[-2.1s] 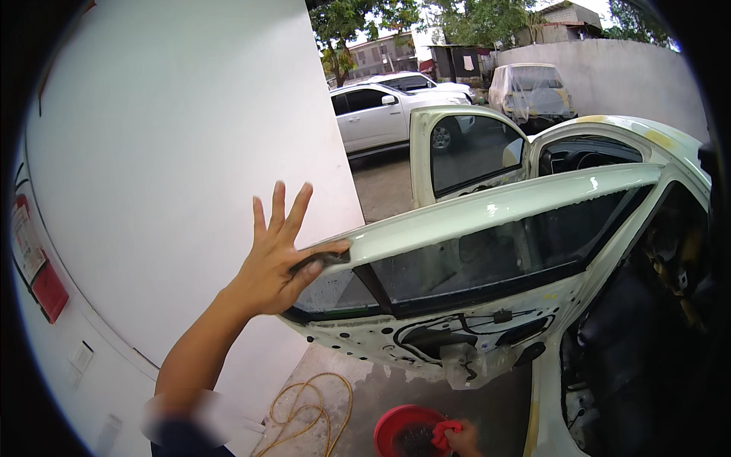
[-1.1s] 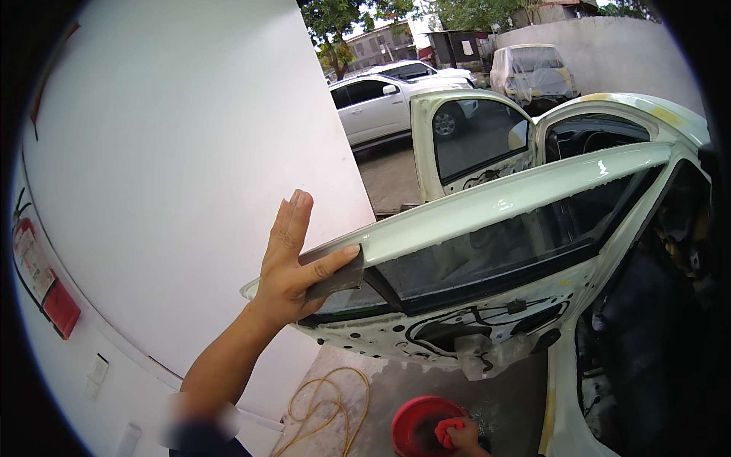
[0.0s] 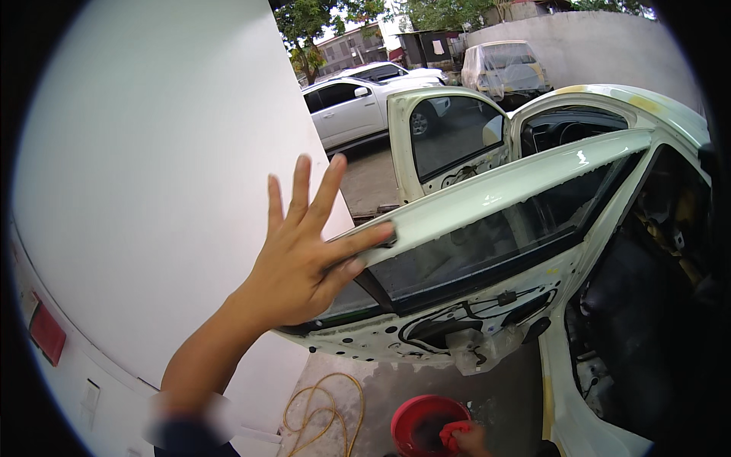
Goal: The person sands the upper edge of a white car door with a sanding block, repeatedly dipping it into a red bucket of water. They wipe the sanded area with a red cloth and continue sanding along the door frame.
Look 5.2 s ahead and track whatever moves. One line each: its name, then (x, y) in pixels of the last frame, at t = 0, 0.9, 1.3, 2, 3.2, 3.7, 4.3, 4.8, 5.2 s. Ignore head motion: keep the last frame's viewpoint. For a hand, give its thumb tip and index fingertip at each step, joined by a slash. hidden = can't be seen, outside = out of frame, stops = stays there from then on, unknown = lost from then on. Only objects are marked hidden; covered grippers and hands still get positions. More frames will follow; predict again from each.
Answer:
dark gray sanding pad: (371, 244) (530, 179) (272, 290) (272, 295) (271, 302) (328, 386) hidden hidden hidden
red cloth: (455, 434) (436, 439) (437, 439) (429, 445) (421, 429) (411, 415) hidden hidden hidden
white rear car door: (466, 265) (466, 275) (424, 284) (408, 296) (434, 282) (436, 271) (436, 271) (436, 271) (437, 283)
left hand: (342, 270)/(368, 242) (505, 201)/(511, 179) (276, 296)/(294, 274) (276, 301)/(295, 282) (268, 318)/(276, 294) (323, 393)/(333, 389) (314, 418)/(313, 425) (290, 415)/(292, 420) (237, 327)/(246, 311)
right hand: (454, 434)/(446, 433) (435, 437)/(437, 431) (436, 438)/(435, 433) (427, 441)/(429, 435) (422, 426)/(426, 419) (388, 413)/(405, 395) (427, 422)/(428, 413) (430, 419)/(432, 417) (530, 315)/(530, 300)

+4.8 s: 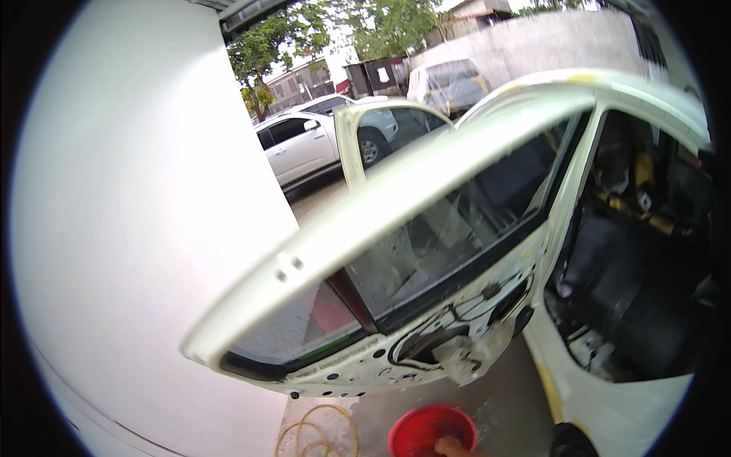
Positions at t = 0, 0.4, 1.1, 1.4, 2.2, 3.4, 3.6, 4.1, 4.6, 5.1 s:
dark gray sanding pad: hidden hidden (440, 203) (451, 174) (391, 254) (347, 266) (306, 302) (262, 339) (270, 325) (255, 332)
white rear car door: (417, 263) (418, 288) (430, 301) (431, 301) (406, 327) (372, 312) (375, 300) (382, 301) (369, 301) (353, 301)
left hand: outside (205, 374)/(213, 356) (199, 336)/(234, 312) (203, 335)/(240, 315) (201, 334)/(242, 310) (198, 327)/(237, 305) (197, 328)/(237, 306) (199, 327)/(236, 304) stops
right hand: (437, 437)/(439, 434) (526, 297)/(524, 280) (457, 206)/(452, 177) (446, 211)/(439, 185) (377, 304)/(382, 267) (317, 311)/(315, 299) (296, 341)/(289, 333) (276, 343)/(265, 333) (274, 339)/(263, 330) (260, 337)/(248, 328)

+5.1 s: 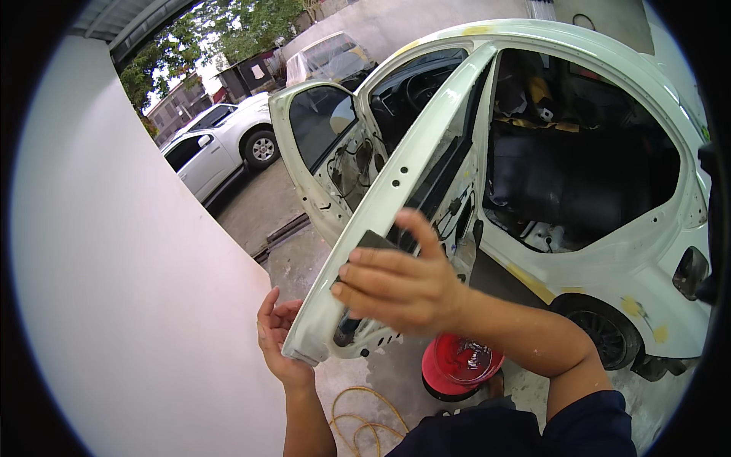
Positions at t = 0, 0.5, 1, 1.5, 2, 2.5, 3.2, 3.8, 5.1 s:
dark gray sanding pad: (368, 254) (341, 292) (351, 260) (377, 342) (417, 370) (358, 279) (338, 279) (351, 253) (338, 283)
white rear car door: (405, 211) (394, 232) (395, 233) (386, 254) (386, 254) (384, 253) (386, 246) (385, 241) (388, 239)
left hand: (255, 325)/(276, 291) (260, 323)/(279, 288) (260, 323)/(279, 288) (289, 379)/(268, 339) (397, 368)/(405, 379) (268, 344)/(267, 314) (277, 327)/(285, 296) (276, 326)/(286, 296) (281, 321)/(286, 293)
right hand: (370, 258)/(362, 252) (355, 292)/(345, 284) (339, 316)/(338, 309) (387, 359)/(378, 345) (417, 390)/(406, 359) (383, 295)/(356, 287) (356, 287)/(340, 275) (355, 280)/(346, 270) (353, 285)/(338, 274)

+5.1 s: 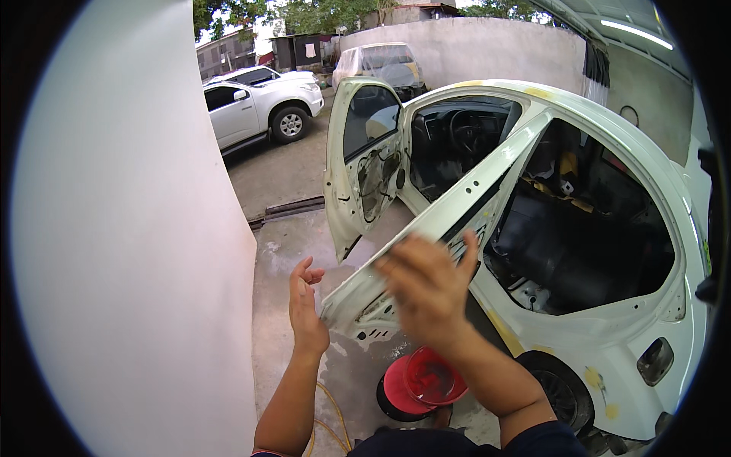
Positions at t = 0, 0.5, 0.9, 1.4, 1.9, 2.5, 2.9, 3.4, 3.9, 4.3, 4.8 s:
dark gray sanding pad: (393, 258) (379, 279) (359, 364) (360, 385) (339, 320) (338, 321) (323, 328) (319, 325) (326, 313) (351, 388) (399, 386)
white rear car door: (428, 240) (427, 238) (437, 246) (437, 246) (433, 253) (431, 257) (426, 255) (424, 254) (423, 251) (447, 243) (447, 243)
left hand: (304, 283)/(311, 259) (295, 283)/(304, 260) (382, 404)/(331, 367) (380, 378)/(356, 368) (349, 317)/(342, 302) (344, 317)/(342, 302) (338, 312)/(327, 293) (337, 315)/(334, 298) (333, 321)/(331, 299) (348, 392)/(349, 378) (415, 383)/(381, 374)
right hand: (404, 265)/(398, 250) (367, 300)/(355, 285) (361, 374)/(347, 363) (401, 373)/(383, 366) (437, 189)/(428, 159) (432, 190)/(427, 156) (433, 193)/(427, 158) (432, 190)/(423, 155) (432, 190)/(422, 155) (419, 374)/(402, 352) (403, 378)/(407, 378)

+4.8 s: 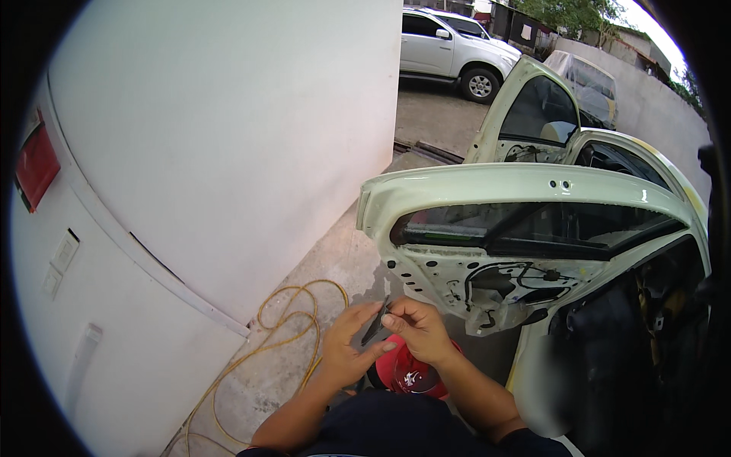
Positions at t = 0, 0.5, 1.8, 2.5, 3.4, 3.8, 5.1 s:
dark gray sanding pad: (376, 322) (384, 319) (380, 315) (364, 320) (387, 350) hidden (421, 318)
left hand: (387, 330)/(373, 299) (376, 326)/(374, 304) (357, 325)/(359, 301) (350, 306)/(359, 314) (360, 344)/(357, 341) (293, 398)/(288, 399) (417, 327)/(414, 314)
right hand: (386, 321)/(389, 325) (386, 319)/(388, 322) (403, 298)/(387, 298) (369, 308)/(369, 315) (390, 341)/(389, 344) (418, 363)/(421, 364) (431, 317)/(425, 316)

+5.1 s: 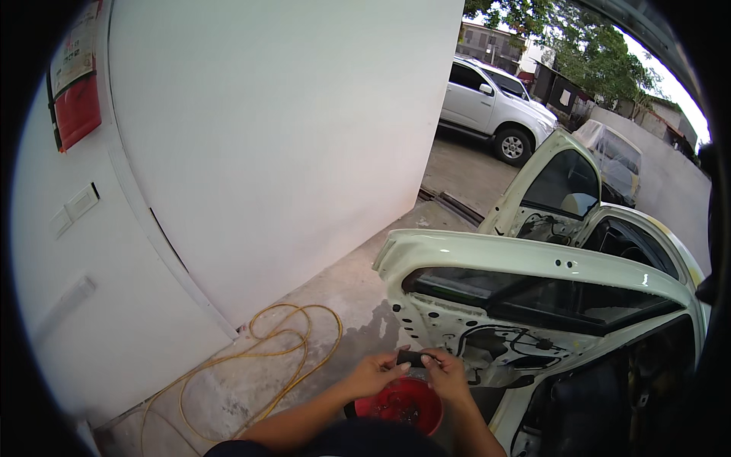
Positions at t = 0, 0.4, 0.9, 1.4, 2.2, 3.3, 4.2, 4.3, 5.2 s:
dark gray sanding pad: (412, 359) (394, 355) (374, 345) (373, 359) (407, 257) (379, 309) (352, 313) (353, 280) (395, 256)
white rear car door: (520, 306) (520, 306) (520, 306) (520, 306) (510, 292) (521, 292) (521, 292) (521, 292) (514, 289)
left hand: (406, 366)/(406, 354) (391, 361)/(401, 340) (370, 350)/(383, 333) (359, 354)/(375, 361) (412, 282)/(425, 264) (370, 326)/(383, 291) (322, 307)/(357, 280) (361, 313)/(374, 268) (414, 277)/(435, 261)
right hand: (422, 359)/(416, 358) (396, 353)/(396, 350) (379, 344)/(383, 342) (372, 350)/(374, 345) (582, 243)/(585, 234) (409, 317)/(411, 305) (404, 325)/(411, 311) (467, 305)/(482, 288) (568, 242)/(579, 231)

